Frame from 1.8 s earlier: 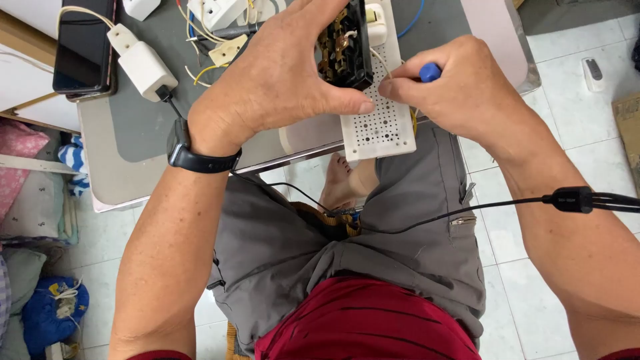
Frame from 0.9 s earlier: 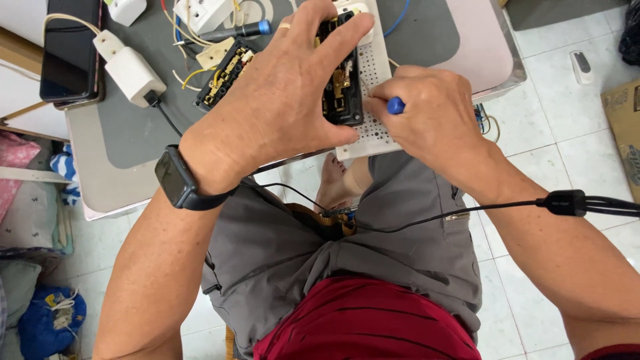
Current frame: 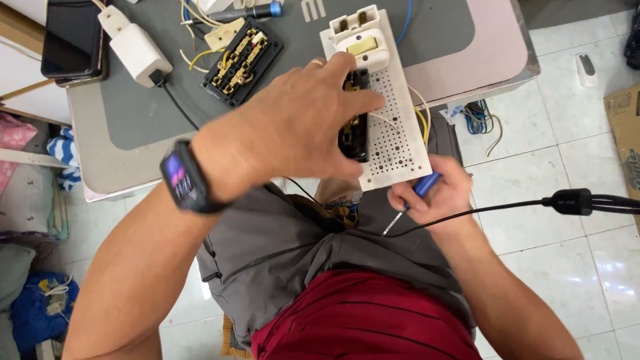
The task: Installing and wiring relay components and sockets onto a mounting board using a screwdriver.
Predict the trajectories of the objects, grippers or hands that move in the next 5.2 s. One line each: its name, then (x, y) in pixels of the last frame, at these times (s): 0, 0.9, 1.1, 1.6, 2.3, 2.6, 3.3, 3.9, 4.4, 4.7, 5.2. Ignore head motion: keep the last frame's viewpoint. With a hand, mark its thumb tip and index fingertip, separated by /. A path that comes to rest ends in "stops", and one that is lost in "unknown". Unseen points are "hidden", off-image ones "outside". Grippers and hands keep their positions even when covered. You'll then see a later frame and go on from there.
black socket module with brass contacts: (354, 118) (367, 122) (369, 116) (362, 132) (387, 118) (398, 94) (378, 114) (363, 111) (362, 114) (337, 107) (344, 89)
white perforated mounting board with switch: (378, 102) (379, 95) (377, 91) (375, 92) (362, 91) (369, 105) (356, 94) (356, 85) (356, 86) (339, 85) (341, 68)
blue-handled screwdriver: (415, 195) (360, 184) (368, 175) (366, 177) (367, 189) (359, 187) hidden hidden (423, 181) (407, 165) (419, 134)
left hand: (360, 172)/(382, 101) (379, 164)/(393, 110) (384, 160)/(394, 104) (373, 176)/(388, 112) (400, 155)/(408, 73) (417, 125)/(351, 100) (395, 153)/(391, 80) (385, 164)/(374, 77) (381, 157)/(377, 71) (357, 162)/(338, 63) (362, 131)/(334, 57)
right hand: (425, 157)/(399, 159) (404, 142)/(387, 140) (407, 146)/(397, 145) (387, 150)/(380, 148) (394, 159)/(390, 159) (376, 157)/(374, 157) (360, 153)/(362, 153) (366, 156)/(380, 158) (399, 157)/(385, 149) (374, 154)/(365, 157) (381, 125)/(376, 139)

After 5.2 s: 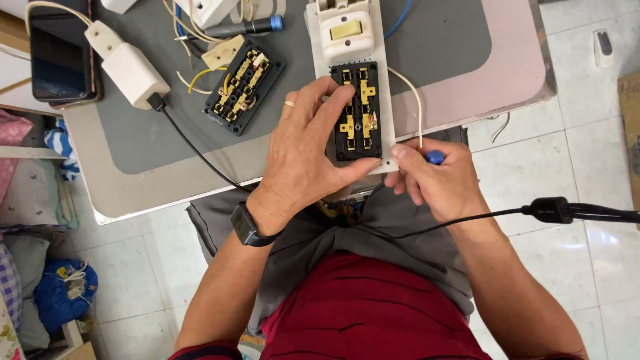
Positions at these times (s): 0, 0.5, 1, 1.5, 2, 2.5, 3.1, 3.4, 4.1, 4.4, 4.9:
black socket module with brass contacts: (357, 112) (356, 109) (360, 110) (358, 110) (361, 112) (362, 98) (366, 86) stops
white perforated mounting board with switch: (352, 84) (350, 81) (348, 85) (350, 76) (350, 77) (351, 69) (355, 56) stops
blue-handled screwdriver: (433, 158) (433, 155) (434, 162) (444, 159) (589, 142) (538, 49) (530, 39) (529, 9) outside outside outside
white socket faceplate: (210, 8) (210, 8) (210, 8) (210, 8) (210, 8) (210, 8) (210, 8) outside (197, 8) stops
white switch with green label: outside outside outside outside outside outside outside outside outside outside (93, 5)
left hand: (375, 158)/(349, 90) (355, 160)/(356, 91) (371, 152)/(357, 98) (367, 155)/(355, 94) (365, 153)/(351, 94) (371, 155)/(344, 77) outside (222, 8)/outside outside outside outside
right hand: (394, 148)/(388, 160) (395, 143)/(394, 161) (396, 157)/(391, 153) (404, 160)/(399, 160) (637, 110)/(619, 74) outside (545, 22)/(545, 16) outside outside outside outside

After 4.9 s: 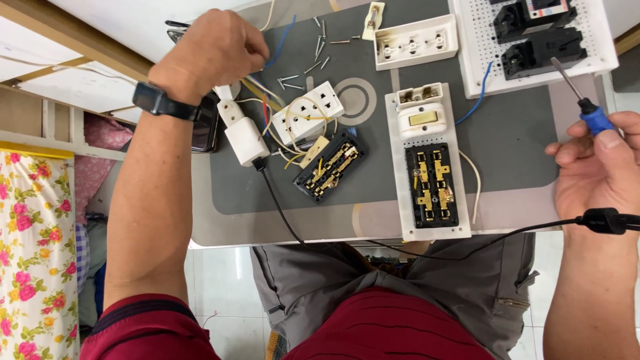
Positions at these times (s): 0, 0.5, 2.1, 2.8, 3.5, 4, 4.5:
blue-handled screwdriver: (593, 116) (593, 116) (602, 130) (597, 119) (592, 114) stops
black socket module with yellow wire: (329, 166) (329, 166) (329, 166) (311, 167) (302, 169) (297, 170) (297, 170)
white switch with green label: (228, 88) hidden (238, 80) stops
left hand: (251, 61)/(258, 69) (271, 81)/(276, 85) (361, 116)/(359, 124) (331, 183)/(342, 187) (305, 128)/(306, 138) (312, 20)/(311, 26) unknown
right hand: (603, 136)/(611, 119) (601, 138)/(610, 119) (612, 129)/(610, 119) (628, 140)/(605, 128) (595, 138)/(612, 120) (603, 135)/(612, 119) (605, 135)/(612, 118)

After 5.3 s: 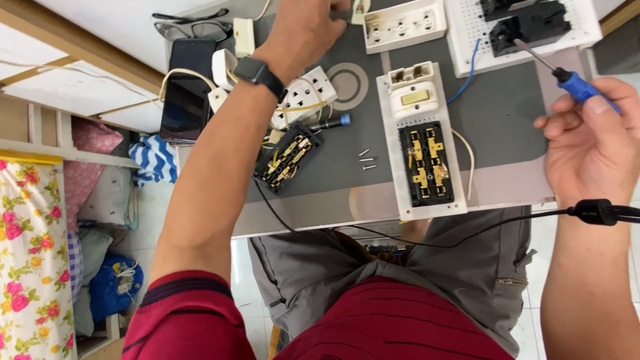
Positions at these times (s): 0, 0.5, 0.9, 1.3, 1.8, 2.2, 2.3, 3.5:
blue-handled screwdriver: (574, 85) (573, 89) (575, 90) (579, 97) (577, 99) (564, 115) (560, 118) hidden
right hand: (589, 102)/(593, 86) (614, 99)/(583, 90) (612, 97)/(588, 92) (631, 102)/(590, 93) (612, 97)/(610, 68) (601, 104)/(580, 101) (597, 106)/(567, 115) unknown

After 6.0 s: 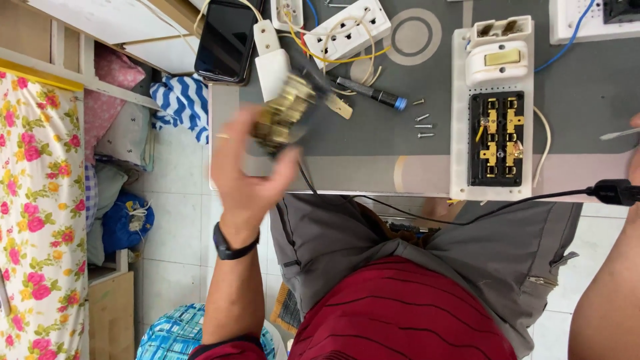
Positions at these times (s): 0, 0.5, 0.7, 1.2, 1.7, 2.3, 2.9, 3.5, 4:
black socket module with yellow wire: (288, 110) (316, 140) (317, 134) (310, 101) (324, 121) stops
silver screw: (426, 135) (426, 135) (426, 135) (426, 135) (426, 135) (426, 135) (426, 135) (430, 140) (440, 144)
left hand: (298, 149)/(247, 109) (307, 166)/(294, 132) (306, 152)/(289, 117) (300, 124)/(278, 102) (412, 123)/(419, 110) (385, 125)/(421, 86) (410, 144)/(422, 126) (424, 144)/(409, 155) (428, 151)/(436, 151)

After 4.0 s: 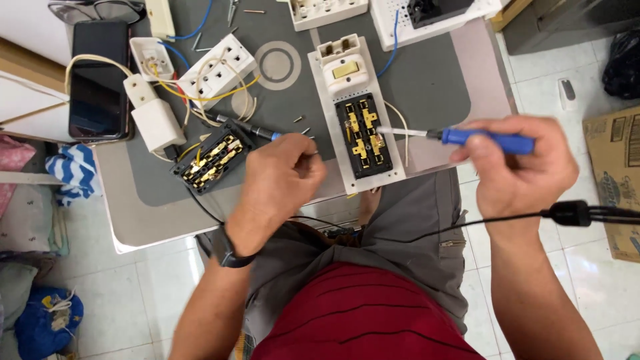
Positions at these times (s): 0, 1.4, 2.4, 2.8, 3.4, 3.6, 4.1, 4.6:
blue-handled screwdriver: (462, 137) (429, 150) (435, 136) (446, 127) (478, 135) (468, 141) (452, 146) (437, 153)
silver screw: (315, 152) (346, 137) (342, 125) (354, 126) (400, 156) (398, 163) (387, 166) (384, 167)
left hand: (305, 161)/(310, 160) (337, 140)/(336, 131) (328, 129)/(337, 118) (325, 130)/(338, 118) (373, 177)/(367, 142) (371, 174)/(367, 144) (371, 174)/(366, 145) (386, 176)/(365, 145)
right hand: (478, 130)/(488, 131) (440, 142)/(451, 141) (442, 133)/(464, 126) (446, 123)/(474, 110) (480, 133)/(482, 115) (463, 143)/(469, 122) (449, 149)/(451, 127) (431, 159)/(433, 136)

